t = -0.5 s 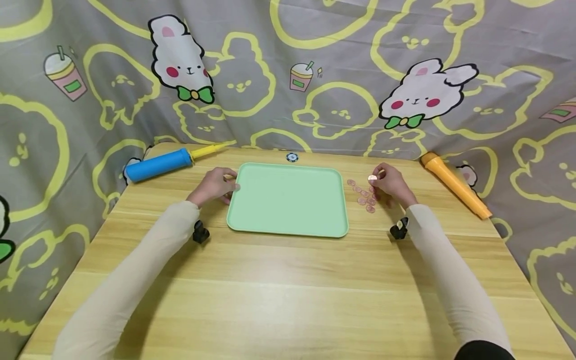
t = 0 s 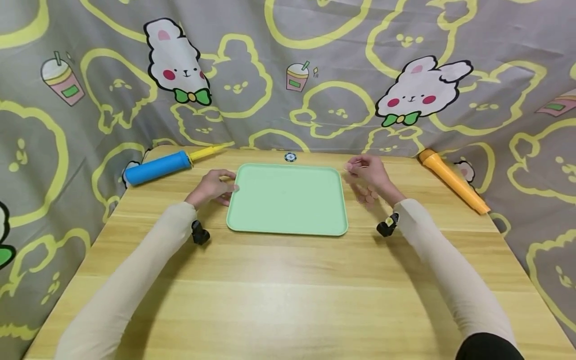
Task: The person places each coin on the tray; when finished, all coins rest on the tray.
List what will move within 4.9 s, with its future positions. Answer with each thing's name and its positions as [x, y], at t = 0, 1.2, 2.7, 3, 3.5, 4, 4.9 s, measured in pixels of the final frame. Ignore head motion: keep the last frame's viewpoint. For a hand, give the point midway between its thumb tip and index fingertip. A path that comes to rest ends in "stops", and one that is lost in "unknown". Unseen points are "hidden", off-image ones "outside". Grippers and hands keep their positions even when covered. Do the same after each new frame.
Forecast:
pink coin: [351, 165] [276, 173] [268, 174] stops
right hand: [349, 166] [277, 169] [278, 162] [303, 161] [344, 160] [355, 167] [349, 178]

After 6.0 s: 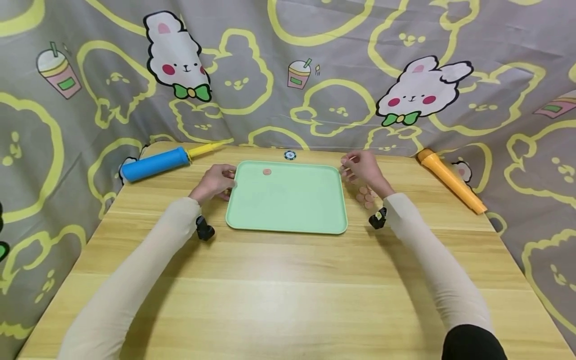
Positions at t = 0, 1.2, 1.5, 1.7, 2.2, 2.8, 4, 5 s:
pink coin: [342, 168] [268, 179] stops
pink coin: hidden [354, 182] [354, 182] [354, 182] [354, 182] [354, 182] [354, 182] [360, 169]
right hand: [342, 161] [268, 181] [266, 183] [266, 183] [268, 182] [297, 171] [359, 176] [358, 171]

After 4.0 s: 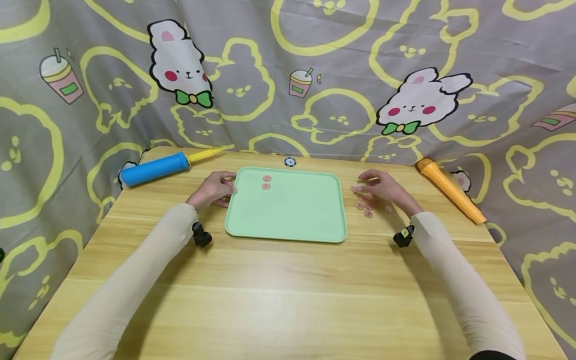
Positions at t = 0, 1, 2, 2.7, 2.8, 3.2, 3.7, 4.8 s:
pink coin: [355, 189] [360, 177] [291, 187] [267, 196] stops
right hand: [359, 183] [358, 178] [292, 187] [268, 198] [269, 198] [268, 199] [278, 195] [341, 174]

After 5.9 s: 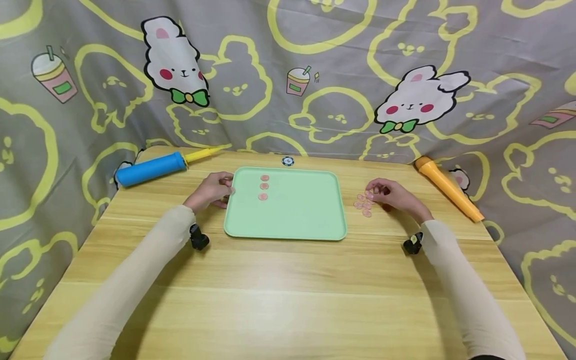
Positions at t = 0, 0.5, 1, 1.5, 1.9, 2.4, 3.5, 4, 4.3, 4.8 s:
pink coin: [369, 194] [369, 193] [358, 178] [318, 186] [291, 189] [269, 203] [261, 205] stops
right hand: [371, 194] [371, 192] [357, 176] [317, 183] [289, 189] [268, 203] [265, 208] [279, 182] [309, 171] [359, 163]

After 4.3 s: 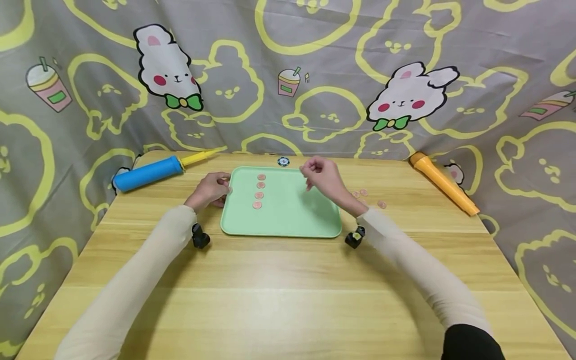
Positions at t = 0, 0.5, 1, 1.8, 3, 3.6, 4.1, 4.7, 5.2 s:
pink coin: hidden hidden hidden [366, 192] [301, 192] [259, 214] stops
right hand: [302, 170] [351, 161] [373, 179] [367, 193] [302, 190] [259, 214] [259, 217] [264, 207] [296, 190]

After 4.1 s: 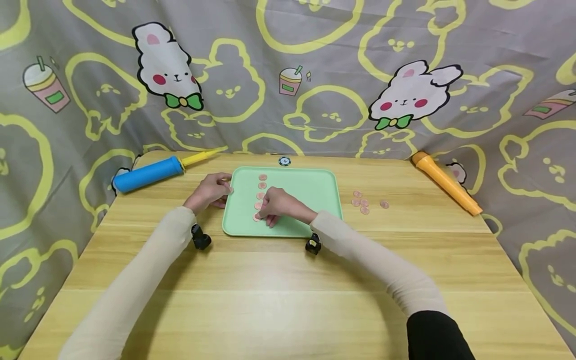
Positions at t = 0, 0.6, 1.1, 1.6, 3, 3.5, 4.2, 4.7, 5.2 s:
pink coin: [357, 194] [357, 194] [357, 194] [357, 194] [356, 193] [357, 192] [331, 174] [296, 180] [276, 179]
right hand: [261, 218] [266, 208] [298, 190] [335, 173] [356, 193] [359, 194] [329, 173] [294, 177] [277, 179]

